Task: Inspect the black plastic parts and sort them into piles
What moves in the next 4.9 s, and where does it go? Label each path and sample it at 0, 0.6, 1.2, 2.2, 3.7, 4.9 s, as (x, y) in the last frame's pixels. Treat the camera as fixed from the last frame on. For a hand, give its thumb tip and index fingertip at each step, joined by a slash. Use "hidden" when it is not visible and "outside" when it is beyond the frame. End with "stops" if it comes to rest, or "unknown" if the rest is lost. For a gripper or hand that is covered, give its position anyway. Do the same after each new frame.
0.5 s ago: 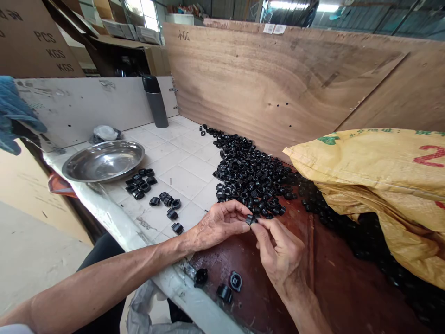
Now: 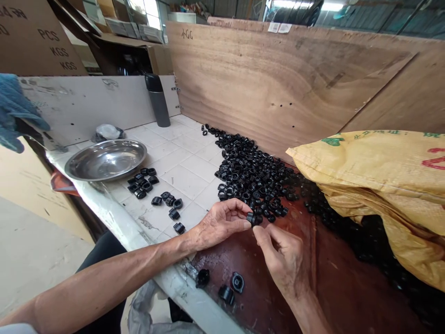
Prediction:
black plastic part: (254, 219) (244, 249) (219, 284) stops
black plastic part: hidden outside (311, 298) (257, 225) (253, 224) (247, 227)
left hand: (256, 225)/(252, 215) (256, 257)/(248, 252) (241, 218)/(233, 220) (256, 230)/(255, 219) (257, 232)/(253, 222) (250, 236)/(249, 225)
right hand: (258, 228)/(263, 247) (269, 248)/(275, 245) (304, 285)/(302, 286) (253, 228)/(257, 224) (263, 228)/(261, 248) (249, 230)/(250, 227)

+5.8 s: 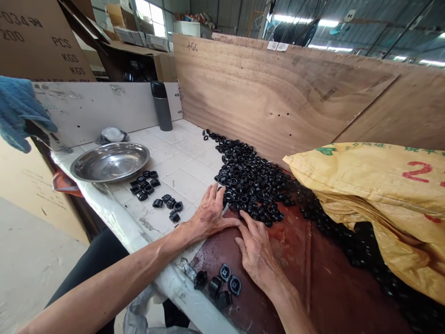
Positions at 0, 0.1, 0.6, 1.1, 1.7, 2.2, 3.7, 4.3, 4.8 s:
black plastic part: hidden hidden hidden (254, 239) (251, 237) (246, 232) (250, 228) stops
left hand: (242, 223)/(226, 188) (245, 225)/(232, 193) (249, 255)/(247, 210) (241, 230)/(243, 229) (235, 237)/(240, 232) (238, 233)/(247, 227) (249, 233)/(249, 225) (252, 232)/(250, 224) (250, 230)/(247, 221)
right hand: (243, 237)/(234, 220) (245, 236)/(239, 222) (259, 236)/(253, 234) (253, 242)/(248, 236) (251, 238)/(250, 231) (249, 235)/(247, 231) (254, 234)/(250, 231) (257, 233)/(256, 250) (253, 234)/(254, 246)

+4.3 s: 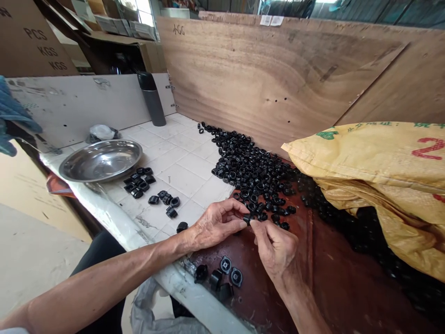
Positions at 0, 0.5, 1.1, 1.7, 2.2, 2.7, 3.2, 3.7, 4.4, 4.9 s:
black plastic part: (248, 218) (248, 218) (249, 226) (247, 223) (248, 232) (247, 229) (242, 258) hidden hidden hidden
black plastic part: hidden hidden hidden hidden hidden hidden hidden (238, 232) (237, 231) (246, 223)
left hand: (250, 224)/(248, 216) (248, 221)/(245, 212) (242, 228)/(251, 221) (244, 228)/(248, 219) (241, 236)/(254, 230) (242, 234)/(252, 226) (238, 263)/(253, 259) unknown
right hand: (256, 224)/(256, 242) (252, 226)/(253, 237) (251, 219)/(251, 230) (250, 221)/(250, 223) (249, 221)/(248, 231) (252, 223)/(251, 231) (262, 216)/(262, 235) (274, 216)/(275, 222) (266, 236)/(266, 232) (253, 224)/(256, 221)

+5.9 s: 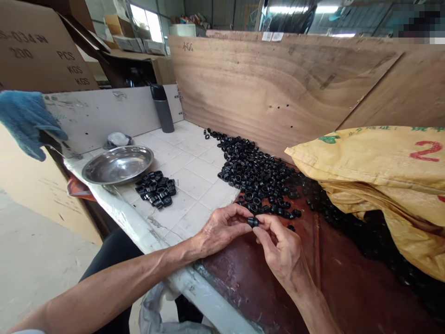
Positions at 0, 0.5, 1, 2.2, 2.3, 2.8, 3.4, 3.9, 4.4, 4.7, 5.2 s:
black plastic part: (253, 222) (254, 227) (252, 224) (251, 223) (250, 224) (251, 224) (229, 265) stops
black plastic part: hidden hidden hidden hidden hidden hidden hidden (259, 231) (250, 226) (252, 223) (255, 224)
left hand: (255, 229)/(253, 221) (252, 235)/(254, 227) (253, 228)/(253, 222) (253, 229)/(252, 222) (254, 230)/(253, 222) (253, 230)/(253, 223) (252, 239)/(245, 239) (247, 234)/(249, 232) (249, 235)/(247, 221) (249, 231)/(250, 220) (250, 231)/(254, 224)

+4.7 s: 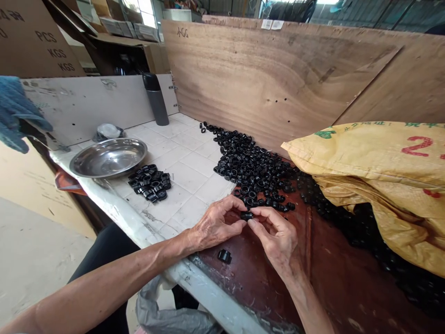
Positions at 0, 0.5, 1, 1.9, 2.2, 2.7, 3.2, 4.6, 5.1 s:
black plastic part: (247, 215) (250, 215) (248, 216) (247, 216) (246, 213) (245, 220) (249, 263) stops
black plastic part: hidden hidden hidden hidden hidden (282, 220) (283, 221) (255, 216) (247, 216)
right hand: (252, 219)/(251, 213) (253, 219)/(251, 216) (252, 219)/(251, 217) (259, 216)/(255, 232) (252, 220)/(252, 224) (247, 218)/(249, 223) (276, 218)/(279, 214) (253, 220)/(258, 216) (251, 220)/(254, 221)

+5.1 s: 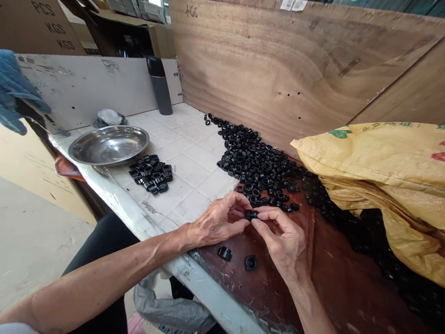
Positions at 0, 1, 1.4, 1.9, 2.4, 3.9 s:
black plastic part: (251, 214) (252, 216) (252, 213) (251, 213) (233, 228) (236, 270)
left hand: (249, 223)/(249, 209) (252, 223)/(255, 215) (250, 218)/(253, 211) (249, 217)/(253, 211) (246, 238)/(239, 235) (239, 214)/(239, 216)
right hand: (256, 219)/(258, 220) (259, 215)/(258, 230) (260, 217)/(263, 238) (258, 218)/(257, 212) (270, 214)/(273, 218) (254, 219)/(252, 215)

